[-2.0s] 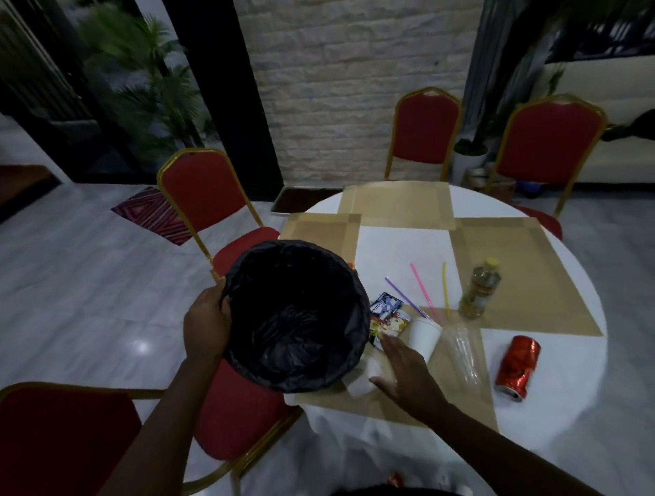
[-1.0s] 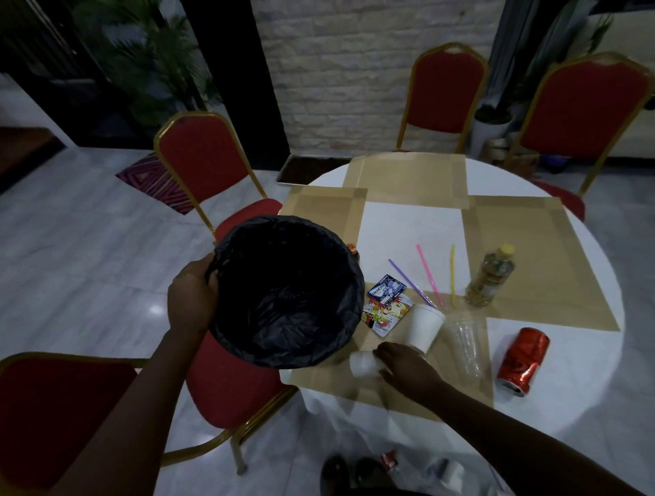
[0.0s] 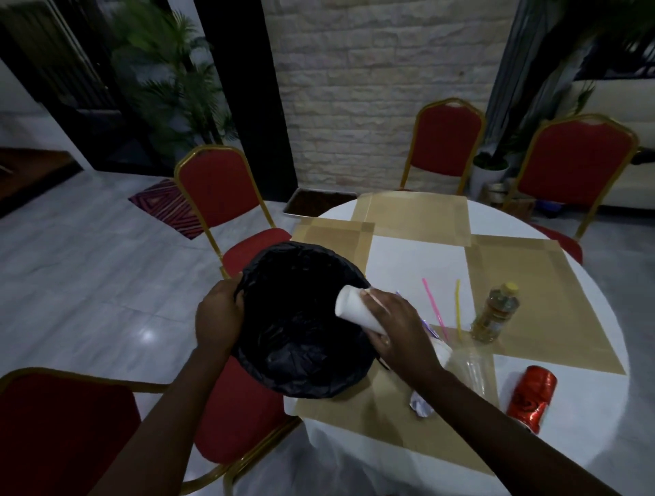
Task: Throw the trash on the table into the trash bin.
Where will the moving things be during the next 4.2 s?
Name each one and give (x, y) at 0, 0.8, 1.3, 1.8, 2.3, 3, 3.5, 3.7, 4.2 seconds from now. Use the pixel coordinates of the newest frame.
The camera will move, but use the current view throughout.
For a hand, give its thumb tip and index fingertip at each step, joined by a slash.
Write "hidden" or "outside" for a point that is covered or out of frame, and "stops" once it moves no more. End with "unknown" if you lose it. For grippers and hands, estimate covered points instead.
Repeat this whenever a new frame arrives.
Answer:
black lined trash bin: (305, 319) (306, 336) (307, 326) (311, 329) (315, 328) (322, 331) (326, 331) stops
white paper cup: (359, 309) (303, 364) (318, 346) (323, 348) (316, 349) (302, 350) (319, 348) (321, 348) (316, 349)
white paper cup: (440, 353) (440, 353) (440, 353) (427, 347) (356, 316) (324, 362) (336, 360) stops
clear plastic cup: (473, 376) (473, 376) (473, 376) (473, 376) (473, 376) (473, 376) (453, 358) (445, 349) (420, 325)
left hand: (239, 294)/(246, 276) (236, 315)/(240, 290) (241, 308)/(243, 285) (245, 308)/(247, 286) (251, 302)/(256, 280) (254, 304)/(258, 277) (262, 300)/(267, 278) stops
right hand: (369, 326)/(365, 291) (323, 351)/(317, 315) (411, 390)/(431, 340) (413, 379)/(434, 335) (346, 346)/(362, 297) (328, 348)/(326, 313) (464, 415)/(464, 365) (479, 398)/(477, 356) (421, 350)/(434, 306)

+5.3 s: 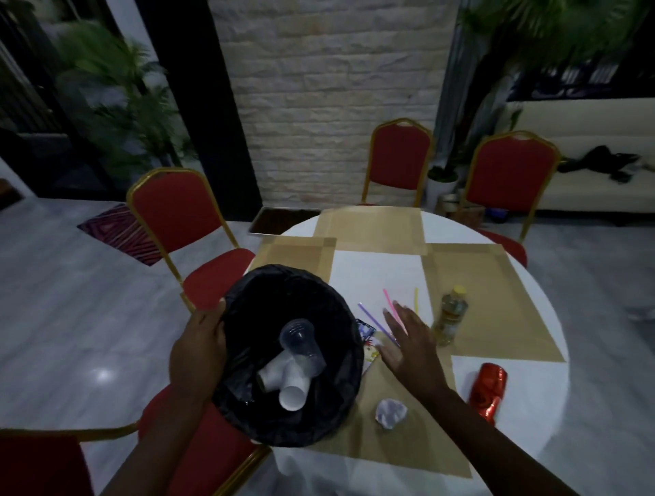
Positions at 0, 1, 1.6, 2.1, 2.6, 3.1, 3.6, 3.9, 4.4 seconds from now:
white paper cup: (274, 372) (287, 359) (280, 362) hidden hidden hidden (270, 367) (276, 364) (279, 363)
white paper cup: (296, 386) (303, 376) (299, 374) (290, 392) (288, 392) (293, 390) (300, 375) (302, 373) (306, 371)
clear plastic cup: (302, 346) (313, 335) (308, 335) (303, 335) (297, 335) (291, 335) (303, 345) (307, 342) (311, 340)
plastic bottle with yellow cap: (450, 315) (447, 318) (393, 271) (267, 339) (272, 353) (270, 369) (290, 401) (293, 397) (295, 396)
left hand: (219, 331)/(224, 304) (229, 318)/(232, 293) (228, 312)/(233, 287) (230, 316)/(235, 290) (227, 320)/(230, 293) (226, 318)/(231, 291) (224, 319)/(229, 294) (226, 317)/(230, 292) (229, 316)/(234, 292)
right hand: (379, 344)/(385, 309) (438, 318)/(456, 282) (381, 286)/(416, 243) (256, 352)/(269, 308) (273, 357)/(278, 314) (285, 376)/(286, 327) (363, 376)/(371, 342) (380, 421)/(389, 379) (382, 420)/(379, 406)

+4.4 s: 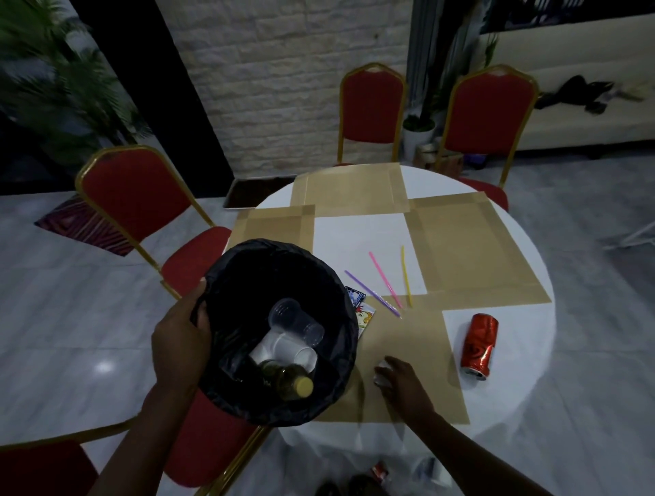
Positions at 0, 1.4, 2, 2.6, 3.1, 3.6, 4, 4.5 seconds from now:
black lined trash bin: (277, 331) (276, 331) (278, 333) (283, 336) (289, 343) (279, 337) (276, 329) (276, 325)
clear plastic cup: (296, 321) (297, 319) (299, 321) (294, 322) (290, 322) (290, 320) (291, 312) (294, 304)
plastic bottle with yellow cap: (287, 379) (289, 376) (291, 381) (294, 383) (291, 390) (290, 383) (289, 374) (292, 363)
crumpled white paper: (383, 373) (311, 352) (312, 355) (311, 359) (309, 358) (307, 358) (307, 347) (313, 334)
red soda can: (479, 346) (479, 346) (474, 339) (329, 311) (281, 340) (281, 345) (280, 337) (285, 328)
bunch of colored straws: (386, 283) (386, 283) (386, 283) (386, 283) (386, 283) (386, 283) (386, 283) (381, 271)
left hand: (201, 309)/(203, 281) (203, 309)/(204, 278) (203, 311)/(205, 283) (212, 310)/(213, 280) (219, 311)/(222, 282) (206, 311)/(205, 281) (198, 307)/(197, 278) (203, 303)/(202, 277)
right hand: (379, 384)/(374, 370) (430, 357)/(448, 324) (460, 369)/(463, 347) (335, 358)/(328, 318) (306, 365)/(284, 349) (357, 320)/(355, 290) (395, 334)/(395, 304) (384, 307)/(393, 290)

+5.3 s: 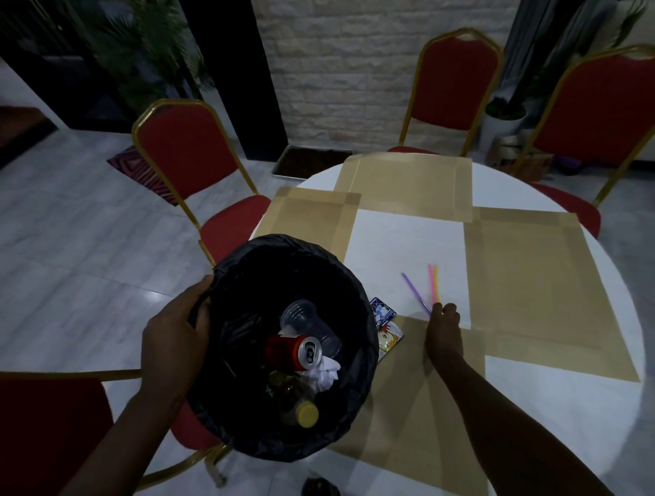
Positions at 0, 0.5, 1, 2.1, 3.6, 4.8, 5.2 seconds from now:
black lined trash bin: (283, 347) (284, 347) (290, 350) (278, 369) (271, 351) stops
clear plastic cup: (310, 325) (309, 327) (312, 330) (278, 346) (300, 327) stops
plastic bottle with yellow cap: (293, 399) (293, 400) (296, 405) (280, 432) (282, 404) stops
crumpled white paper: (322, 373) (322, 374) (325, 381) (302, 412) (313, 374) stops
red soda can: (294, 353) (293, 354) (294, 360) (266, 397) (278, 356) stops
bunch of colored straws: (429, 291) (428, 291) (431, 289) (262, 395) (259, 380) (260, 370) (260, 373)
colorful snack wrappers: (386, 326) (386, 326) (386, 326) (386, 326) (378, 318) (381, 320) (410, 338)
left hand: (206, 306)/(210, 277) (209, 304)/(213, 275) (216, 305)/(222, 275) (197, 324)/(202, 289) (187, 315)/(188, 285) (191, 306)/(196, 276) (195, 306)/(199, 275)
right hand: (439, 333)/(436, 316) (443, 333)/(443, 324) (447, 334)/(447, 328) (292, 373)/(292, 345) (391, 358)/(376, 340) (388, 335)/(384, 332) (417, 338)/(421, 327)

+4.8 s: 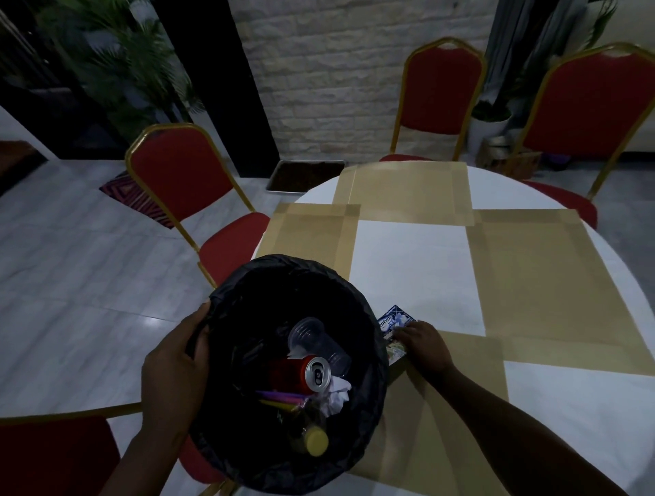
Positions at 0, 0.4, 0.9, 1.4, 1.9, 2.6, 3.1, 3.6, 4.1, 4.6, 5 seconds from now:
black lined trash bin: (290, 373) (291, 374) (295, 383) (293, 402) (220, 386) (205, 387) (204, 381) (199, 407) (203, 445) (197, 467) outside
clear plastic cup: (318, 345) (318, 347) (305, 352) (271, 357) (234, 362) (217, 365) (215, 358) (190, 376) (195, 401) (200, 430) (166, 480)
plastic bottle with yellow cap: (306, 428) (308, 430) (318, 443) (306, 464) (245, 444) (229, 438) (225, 428) (222, 456) outside outside outside
crumpled white paper: (333, 395) (336, 397) (331, 415) (326, 434) (265, 405) (246, 402) (241, 394) (237, 419) (236, 463) (242, 474) outside
red soda can: (301, 374) (302, 377) (296, 391) (306, 405) (226, 396) (212, 395) (210, 386) (205, 413) (195, 454) (197, 478) outside
bunch of colored straws: (281, 399) (282, 402) (282, 417) (281, 438) (214, 428) (201, 424) (200, 413) (191, 442) (177, 489) outside outside
colorful snack wrappers: (395, 332) (427, 350) (357, 384) (273, 393) (185, 403) (172, 406) (171, 398) (164, 420) (142, 443) outside hidden
small brown glass bottle: hidden hidden hidden hidden (335, 307) (335, 307) (329, 302) (209, 366) (196, 412) (169, 456) outside
left hand: (204, 337)/(207, 305) (208, 336)/(210, 304) (218, 339)/(221, 305) (195, 368)/(198, 331) (101, 381)/(92, 342) (106, 388)/(103, 346) (111, 380)/(109, 342) (109, 403)/(106, 365) (109, 445)/(98, 405) (83, 485)/(68, 445) outside
right hand: (404, 348)/(398, 345) (436, 349)/(438, 338) (361, 376)/(364, 350) (329, 374)/(300, 349) (325, 393)/(325, 344) (333, 328)/(336, 283) (330, 310)/(328, 289) (212, 374)/(218, 348) (227, 408)/(199, 396) (276, 406)/(263, 361) (295, 439)/(286, 396)

